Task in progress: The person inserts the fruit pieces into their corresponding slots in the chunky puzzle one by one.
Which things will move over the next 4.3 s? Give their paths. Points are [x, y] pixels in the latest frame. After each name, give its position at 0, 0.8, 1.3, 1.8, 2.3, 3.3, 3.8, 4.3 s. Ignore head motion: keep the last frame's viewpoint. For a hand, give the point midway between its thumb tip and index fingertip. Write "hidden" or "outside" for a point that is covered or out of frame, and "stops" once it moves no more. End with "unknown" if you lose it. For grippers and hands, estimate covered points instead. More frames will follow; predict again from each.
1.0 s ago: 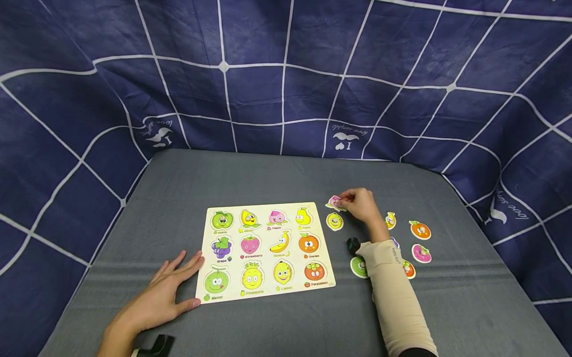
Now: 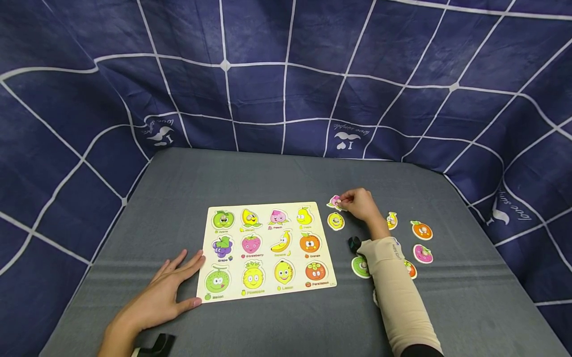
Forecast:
pink peach puzzle piece: [337, 203] [337, 201] [333, 199] [325, 201] [311, 204] [292, 207] [282, 210] [278, 214]
right hand: [338, 204] [338, 202] [335, 200] [325, 202] [312, 205] [291, 208] [280, 212] [276, 216]

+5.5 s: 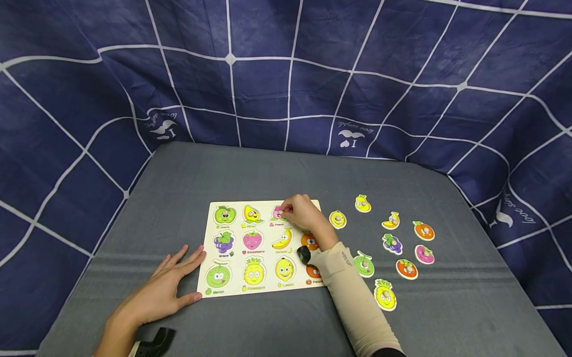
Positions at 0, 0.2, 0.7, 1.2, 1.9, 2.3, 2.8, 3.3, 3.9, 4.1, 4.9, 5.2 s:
right hand: [277, 215] [277, 215] [282, 212] [299, 202] [333, 199] [346, 200] [357, 201] [364, 204] stops

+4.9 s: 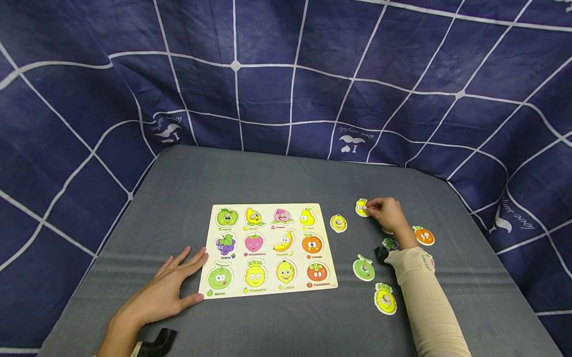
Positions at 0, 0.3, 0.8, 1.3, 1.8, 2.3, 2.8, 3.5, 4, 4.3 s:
yellow pear puzzle piece: [363, 207] [363, 207] [357, 206] [349, 208] [339, 210] [326, 210] [317, 213] [310, 214] stops
right hand: [366, 210] [366, 209] [359, 209] [351, 210] [339, 213] [326, 213] [317, 216] [309, 219] stops

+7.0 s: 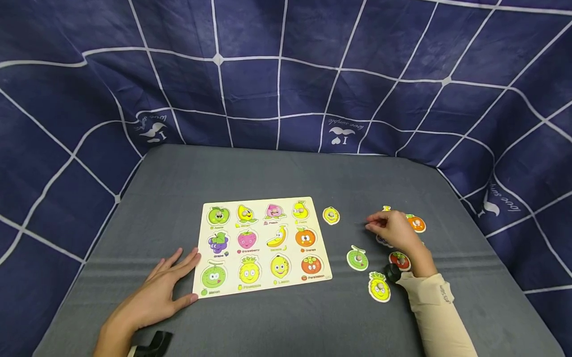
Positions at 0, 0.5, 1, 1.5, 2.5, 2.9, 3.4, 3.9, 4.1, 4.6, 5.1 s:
purple grape puzzle piece: [383, 240] [383, 240] [383, 240] [385, 237] [385, 236] [385, 237] [384, 236] [384, 236] [384, 235] [380, 232] [370, 227]
right hand: [366, 227] [385, 233] [392, 239] [390, 240] [389, 241] [390, 241] [389, 240] [389, 241] [389, 240] [385, 236] [374, 232]

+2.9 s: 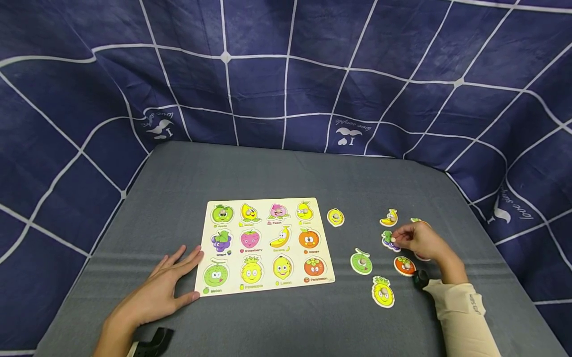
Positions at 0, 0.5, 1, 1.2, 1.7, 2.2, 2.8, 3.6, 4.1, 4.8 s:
purple grape puzzle piece: [391, 241] [390, 240] [389, 240] [389, 239] [385, 236] [374, 231] [362, 229] [343, 228] [335, 230] [320, 229]
right hand: [395, 245] [394, 244] [394, 245] [394, 244] [390, 240] [379, 236] [366, 233] [346, 233] [337, 234] [321, 233]

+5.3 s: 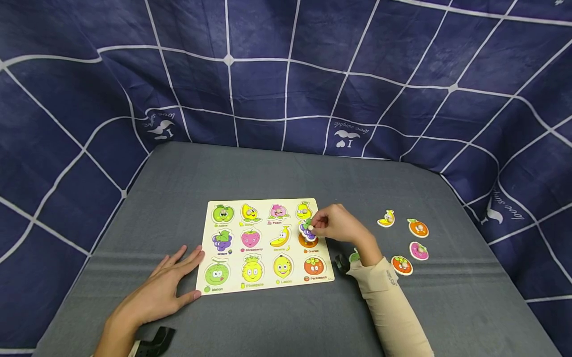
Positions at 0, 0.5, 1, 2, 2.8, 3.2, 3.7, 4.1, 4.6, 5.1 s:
purple grape puzzle piece: [308, 230] [296, 231] [289, 233] [272, 232] [257, 234] [251, 235] [243, 237] [236, 238] [228, 240] [222, 241]
right hand: [309, 234] [297, 235] [289, 236] [273, 234] [257, 237] [250, 237] [241, 239] [235, 241] [227, 242] [223, 244]

